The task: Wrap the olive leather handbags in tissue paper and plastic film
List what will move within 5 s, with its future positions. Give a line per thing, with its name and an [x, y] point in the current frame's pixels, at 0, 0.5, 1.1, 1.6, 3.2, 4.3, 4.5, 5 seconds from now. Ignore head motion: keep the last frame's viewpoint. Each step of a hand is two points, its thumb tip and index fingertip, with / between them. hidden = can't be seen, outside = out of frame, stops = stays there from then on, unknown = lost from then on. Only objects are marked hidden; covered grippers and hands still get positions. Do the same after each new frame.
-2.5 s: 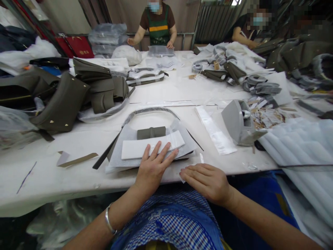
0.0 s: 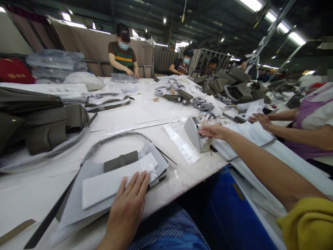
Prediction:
clear plastic film strip: [150, 167] [150, 166] [150, 165] [149, 166] [137, 165] [144, 166] [146, 166] [146, 165]
piece of clear tape: [200, 131] [215, 139] [215, 151] [200, 174] [144, 170] [147, 171] hidden hidden
left hand: [141, 192]/[151, 174] [140, 192]/[150, 175] [142, 192]/[150, 174] [141, 192]/[150, 174] [148, 183]/[142, 169] [150, 181]/[145, 172] [147, 182]/[145, 172] [148, 184]/[146, 172]
right hand: [200, 124]/[200, 126] [218, 136]/[217, 138] [216, 150]/[215, 151] [202, 174]/[200, 172] [143, 174]/[149, 175] [149, 179]/[147, 167] [149, 187]/[148, 175] [153, 182]/[146, 174]

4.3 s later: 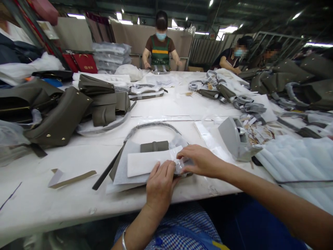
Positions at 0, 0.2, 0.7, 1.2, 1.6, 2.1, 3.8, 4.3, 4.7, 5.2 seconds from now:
olive handbag with tissue and foam padding: [153, 159] [153, 159] [152, 160] [161, 153] [160, 151] [160, 147] [155, 144] [156, 142] [155, 141] [154, 144]
clear plastic film strip: [177, 158] [178, 158] [178, 156] [184, 144] [184, 143] [182, 138] [177, 129] stops
stack of plastic film strips: [212, 141] [212, 141] [212, 141] [212, 141] [212, 141] [212, 141] [221, 157] [215, 129] [214, 138] [214, 136]
left hand: [180, 173]/[176, 163] [177, 173]/[176, 163] [176, 175]/[177, 163] [144, 174]/[153, 160] [148, 173]/[152, 158] [145, 168]/[146, 154] [142, 167]/[138, 152] stops
right hand: [179, 171]/[178, 159] [178, 178]/[178, 167] [181, 174]/[176, 166] [198, 154]/[190, 152] [180, 171]/[183, 167] [200, 154]/[195, 149] [204, 132]/[206, 132] [212, 107]/[209, 106] [211, 116]/[206, 121] [212, 136]/[214, 128]

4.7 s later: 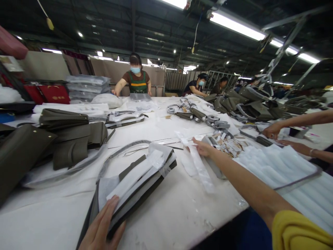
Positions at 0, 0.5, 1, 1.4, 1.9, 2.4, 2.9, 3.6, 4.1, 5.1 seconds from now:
olive handbag with tissue and foam padding: [136, 178] [135, 182] [136, 182] [138, 182] [138, 182] [138, 183] [136, 183] [122, 163] [138, 161] [157, 199]
clear plastic film strip: [158, 160] [158, 161] [159, 160] [160, 162] [160, 160] [158, 161] [157, 160] [139, 144] [155, 144] hidden
clear plastic film strip: hidden hidden hidden hidden [198, 185] [191, 207] [176, 209] [158, 214] [156, 233] [133, 163]
stack of plastic film strips: [197, 160] [195, 159] [204, 173] [202, 172] [197, 167] stops
left hand: [120, 219]/[114, 199] [121, 220]/[114, 198] [122, 220]/[116, 197] [122, 218]/[117, 198] [123, 219]/[116, 198] [123, 217]/[116, 198] [120, 219]/[114, 200] [101, 205]/[85, 189] [116, 199]/[108, 182] [149, 246]/[155, 227]
right hand: [190, 137]/[187, 142] [194, 158]/[195, 149] [208, 177]/[203, 169] [201, 178]/[198, 177] [202, 181]/[198, 181] [194, 201]/[188, 197] [169, 226]/[167, 193] [135, 169]/[135, 175] [131, 229]/[132, 195] [125, 171]/[131, 167]

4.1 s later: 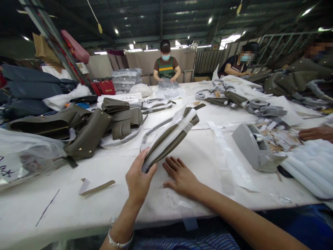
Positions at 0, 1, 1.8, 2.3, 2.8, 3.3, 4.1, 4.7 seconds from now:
olive handbag with tissue and foam padding: [170, 138] [185, 169] [185, 171] [187, 166] [188, 168] [189, 168] [193, 165] [192, 165]
clear plastic film strip: [182, 194] [163, 142] [161, 144] [169, 175] [175, 182] [180, 192] [179, 181] [179, 183]
left hand: [154, 161]/[148, 148] [178, 197]/[183, 187] [178, 197]/[183, 186] [180, 199]/[175, 186] [180, 200]/[177, 182] [179, 197]/[179, 181] [180, 195]/[180, 177] [180, 194]/[181, 178]
right hand: [163, 186]/[163, 165] [157, 147]/[161, 145] [158, 144]/[157, 142] [181, 185]/[169, 185] [192, 222]/[183, 214] [187, 216]/[184, 218] [187, 191]/[182, 190] [193, 195]/[186, 193]

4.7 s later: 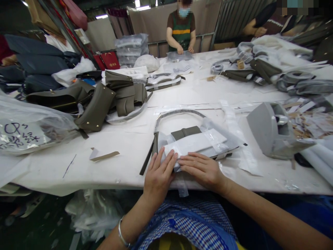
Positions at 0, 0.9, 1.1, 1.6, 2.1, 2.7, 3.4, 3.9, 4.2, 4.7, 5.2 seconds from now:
clear plastic film strip: [175, 160] [181, 179] [184, 188] [183, 195] [183, 189] [178, 159] [175, 150] [175, 156] stops
piece of clear tape: hidden hidden hidden hidden hidden hidden hidden hidden [281, 126] [323, 151] [302, 162]
left hand: [176, 169]/[178, 155] [174, 170]/[179, 157] [173, 168]/[179, 156] [173, 168]/[179, 156] [174, 169]/[180, 157] [174, 171]/[177, 165] [174, 169]/[177, 164] [175, 170]/[178, 159] stops
right hand: [187, 171]/[181, 169] [185, 189]/[180, 189] [191, 196]/[184, 194] [191, 199]/[182, 195] [192, 193]/[183, 189] [177, 153]/[177, 155] [175, 149]/[177, 149] [290, 122]/[287, 125] [280, 120]/[282, 124] [332, 144]/[323, 150] [306, 162]/[302, 164]

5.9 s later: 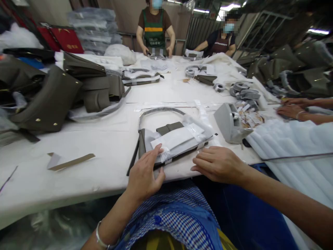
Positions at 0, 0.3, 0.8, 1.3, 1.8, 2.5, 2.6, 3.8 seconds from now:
olive handbag with tissue and foam padding: [174, 141] [171, 141] [169, 140] [167, 140] [167, 141] [171, 140] [171, 139] [176, 136]
piece of clear tape: [194, 164] [169, 158] [164, 155] [163, 151] [161, 148] hidden hidden hidden
left hand: [160, 167]/[162, 145] [163, 168]/[161, 145] [166, 161]/[162, 145] [166, 162]/[160, 145] [166, 163]/[161, 150] [165, 161]/[159, 151] [165, 161]/[159, 150] [159, 162]/[161, 144]
right hand: [193, 168]/[198, 168] [170, 161]/[173, 160] [170, 157]/[168, 155] unknown

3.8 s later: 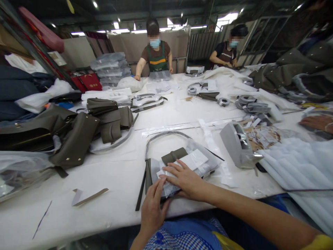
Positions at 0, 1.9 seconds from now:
right hand: [174, 195]/[160, 176] [252, 118]/[256, 115]

